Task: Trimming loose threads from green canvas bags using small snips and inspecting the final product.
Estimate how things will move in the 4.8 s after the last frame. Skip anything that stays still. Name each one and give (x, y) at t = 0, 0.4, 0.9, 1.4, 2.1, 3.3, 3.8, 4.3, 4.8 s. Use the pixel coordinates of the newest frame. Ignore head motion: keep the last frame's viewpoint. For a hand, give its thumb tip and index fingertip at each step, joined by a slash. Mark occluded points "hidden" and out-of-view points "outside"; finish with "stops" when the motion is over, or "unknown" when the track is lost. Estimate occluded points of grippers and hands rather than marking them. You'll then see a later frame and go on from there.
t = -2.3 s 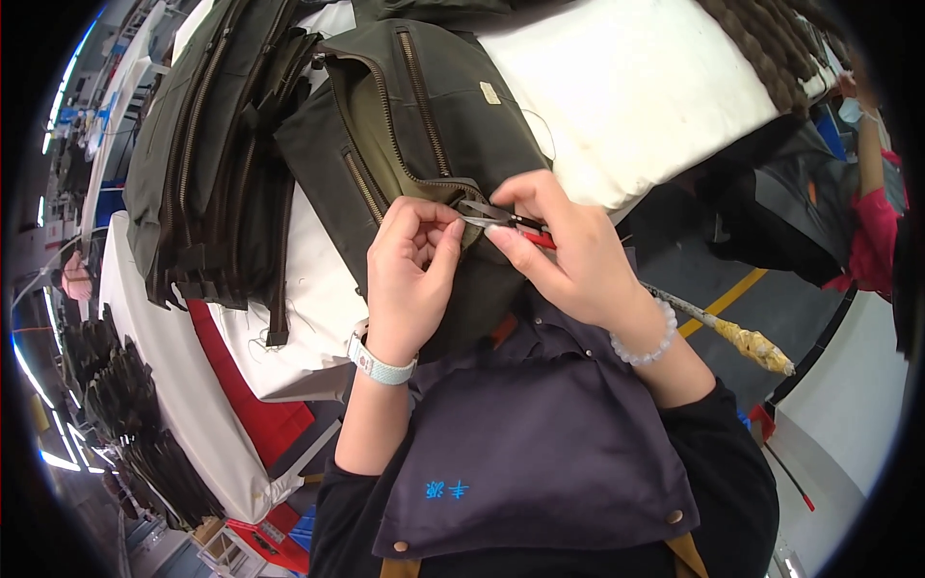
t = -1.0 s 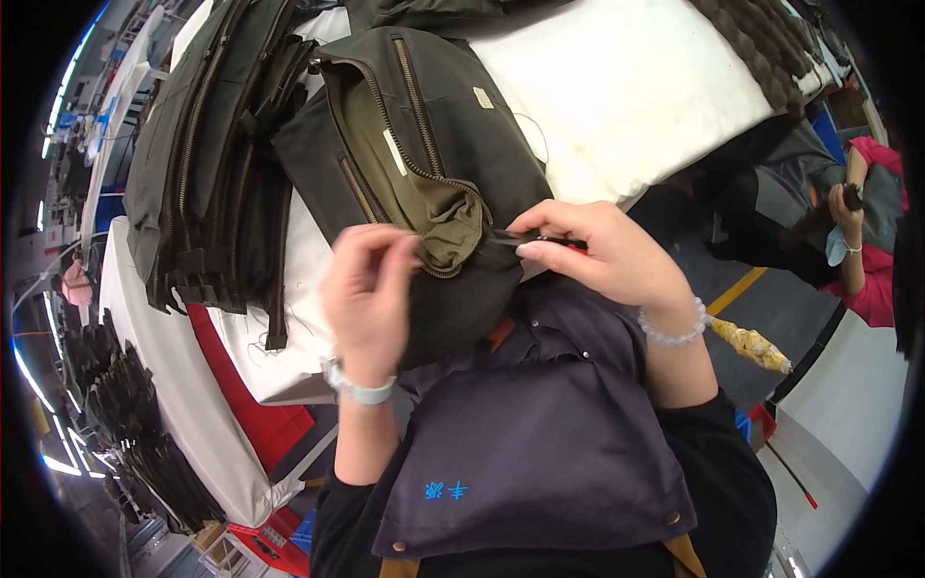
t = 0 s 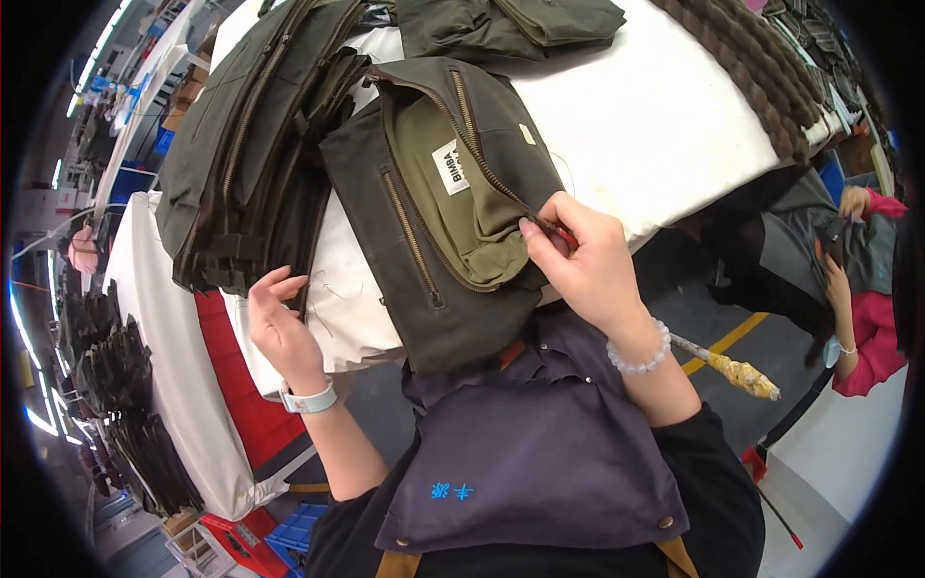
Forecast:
red-handled thread snips: (556, 236) (580, 270) (565, 219) (464, 223) (482, 229) (490, 236) (478, 237) (477, 238) (621, 250)
green canvas zipper bag: (470, 173) (470, 187) (505, 166) (489, 220) (484, 226) (489, 227) stops
left hand: (288, 278)/(301, 277) (380, 244)/(373, 225) (445, 127)/(413, 110) (437, 243)/(405, 204) (431, 238)/(392, 196) (438, 246)/(423, 222) (439, 237)/(433, 226) (429, 238)/(430, 238) (371, 279)/(359, 257)
right hand: (526, 231)/(549, 237) (545, 255)/(577, 251) (546, 235)/(562, 200) (464, 238)/(451, 208) (474, 238)/(473, 215) (476, 246)/(485, 229) (462, 245)/(476, 229) (464, 249)/(477, 232) (598, 263)/(593, 214)

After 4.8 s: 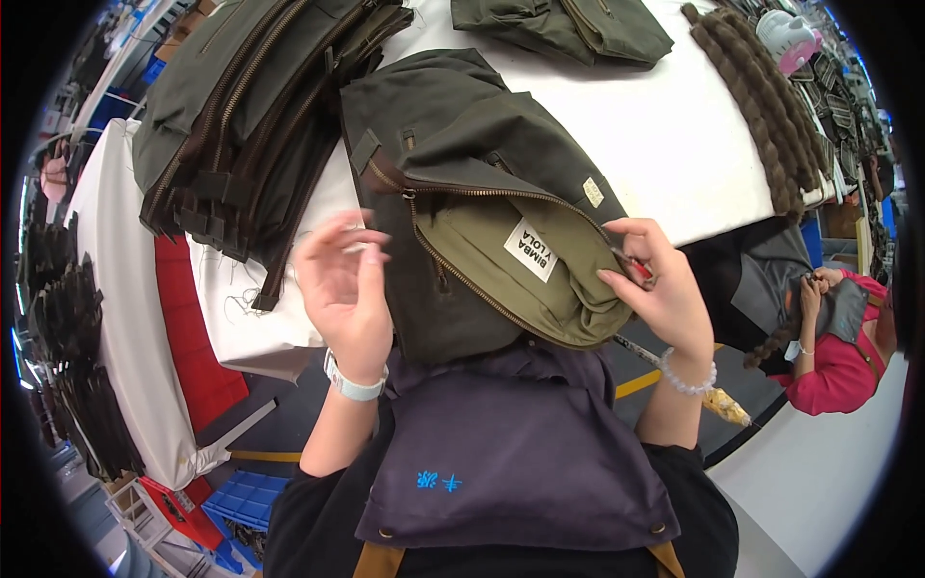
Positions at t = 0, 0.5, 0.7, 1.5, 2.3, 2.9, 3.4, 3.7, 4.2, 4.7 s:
red-handled thread snips: (634, 267) (474, 381) (506, 339) (614, 178) (636, 137) hidden outside (658, 3) (609, 24) outside
green canvas zipper bag: (509, 220) (517, 224) (527, 247) (503, 220) (527, 179) (704, 7) outside (528, 11) outside outside
left hand: (375, 252)/(365, 225) (416, 181)/(436, 151) (465, 277)/(470, 247) (439, 84)/(434, 107) (427, 283)/(406, 206) (381, 254)/(387, 259) (374, 251)/(379, 256) (380, 241)/(383, 245) (382, 253)/(386, 260) (385, 258)/(385, 262)
right hand: (609, 275)/(615, 227) (481, 389)/(470, 369) (598, 421)/(642, 379) (594, 184)/(586, 157) (613, 135)/(609, 112) unknown

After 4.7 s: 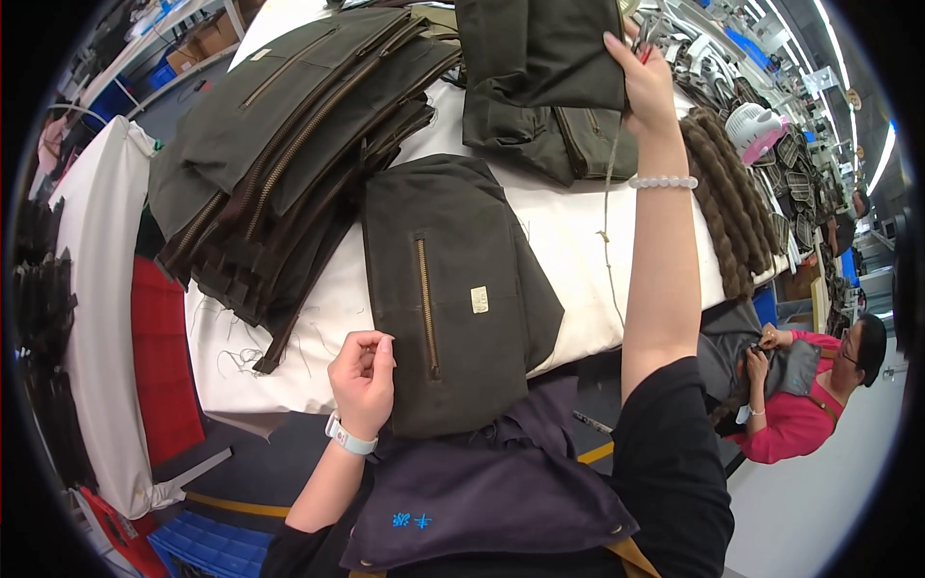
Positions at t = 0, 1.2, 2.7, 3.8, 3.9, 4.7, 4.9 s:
red-handled thread snips: (645, 36) (504, 373) (461, 422) (474, 393) (473, 393) (402, 361) (402, 363)
green canvas zipper bag: (542, 43) (559, 300) hidden hidden hidden hidden hidden
left hand: (386, 340)/(385, 343) (416, 381)/(419, 360) (436, 392)/(443, 380) (426, 386)/(425, 382) (396, 373)/(391, 362) (383, 384)/(395, 376) (400, 377)/(385, 337)
right hand: (605, 36)/(603, 18) (476, 372)/(491, 349) (460, 428)/(463, 402) (480, 395)/(485, 391) (477, 393)/(478, 383) (398, 389)/(409, 360) (410, 384)/(413, 363)

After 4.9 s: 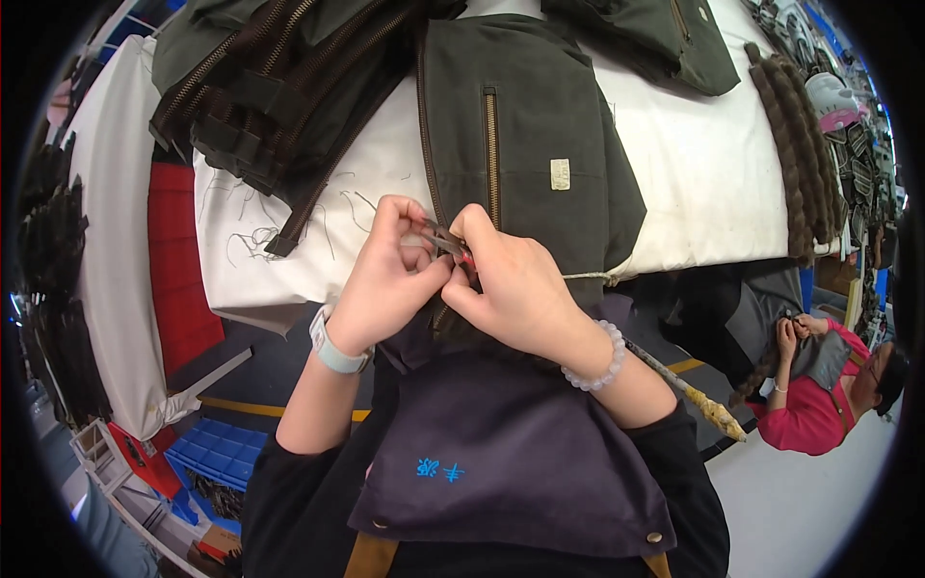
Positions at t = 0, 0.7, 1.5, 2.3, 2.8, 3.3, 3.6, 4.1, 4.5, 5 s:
red-handled thread snips: (451, 244) (584, 294) (630, 268) (582, 265) (561, 262) (556, 258) (553, 257) (554, 274) (544, 273) (607, 260)
green canvas zipper bag: (517, 159) (570, 155) (548, 158) stops
left hand: (446, 262)/(431, 212) (501, 145)/(489, 79) (538, 322)/(569, 308) (513, 249)/(526, 211) (502, 244)/(494, 214) (498, 239)/(495, 227) (497, 243)/(493, 225) (493, 257)/(493, 230) (491, 251)/(493, 242) (509, 271)/(514, 253)
right hand: (459, 272)/(467, 245) (564, 302)/(578, 269) (582, 260)/(604, 258) (554, 254)/(569, 232) (544, 258)/(560, 241) (542, 259)/(556, 243) (542, 259)/(556, 246) (539, 274)/(554, 258) (536, 275)/(553, 264) (558, 243)/(595, 257)

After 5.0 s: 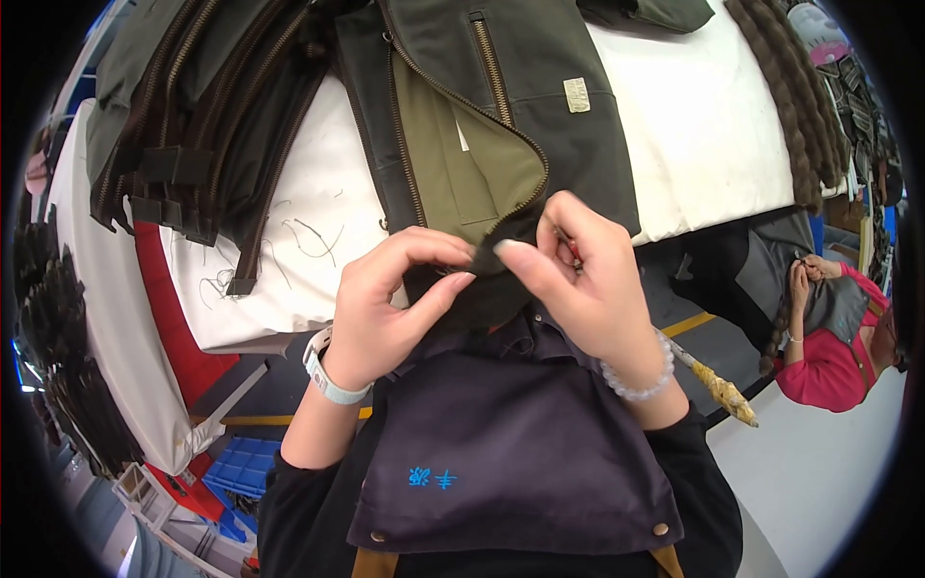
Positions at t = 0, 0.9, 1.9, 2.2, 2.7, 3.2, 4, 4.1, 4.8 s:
red-handled thread snips: (571, 253) (624, 170) (606, 255) (605, 254) (611, 251) (609, 269) (695, 206) (691, 207) (649, 160)
green canvas zipper bag: (509, 130) (485, 92) (505, 108) (503, 107) (507, 109) (506, 109) (502, 125) (502, 125) (503, 114)
left hand: (461, 278)/(462, 259) (556, 218)/(560, 189) (548, 223)/(548, 217) (546, 223)/(546, 217) (546, 233)/(551, 226) (540, 241)/(547, 233) (281, 264)/(283, 251) (255, 264)/(257, 241) (539, 281)/(539, 263)
right hand: (507, 243)/(558, 249) (586, 163)/(579, 210) (589, 254)/(608, 242) (589, 254)/(610, 241) (598, 247)/(616, 244) (596, 263)/(617, 257) (667, 217)/(673, 199) (663, 191)/(669, 185) (626, 159)/(642, 134)

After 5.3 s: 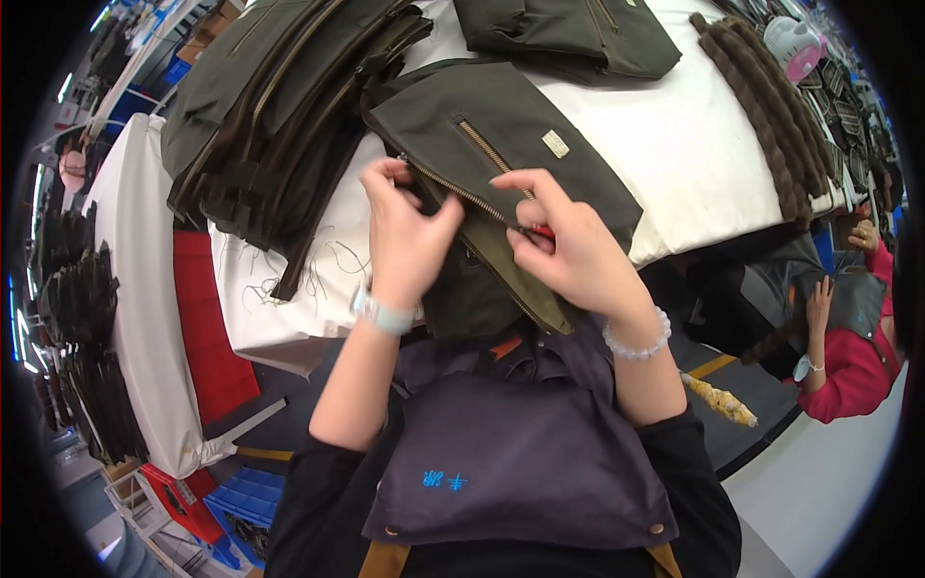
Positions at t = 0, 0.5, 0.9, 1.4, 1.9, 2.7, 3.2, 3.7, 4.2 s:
red-handled thread snips: (536, 231) (735, 172) (716, 162) (524, 212) (506, 234) (499, 228) (507, 228) (506, 229) (495, 226)
green canvas zipper bag: (506, 181) (558, 243) (541, 239) (529, 232) (530, 225) stops
left hand: (446, 188)/(401, 166) (427, 151)/(448, 124) (413, 143)/(445, 123) (451, 233)/(355, 183) (443, 236)/(406, 217) (447, 233)/(411, 207) unknown
right hand: (520, 243)/(505, 191) (673, 167)/(677, 118) (656, 155)/(663, 103) (524, 215)/(525, 175) (489, 242)/(504, 217) (485, 240)/(496, 215) stops

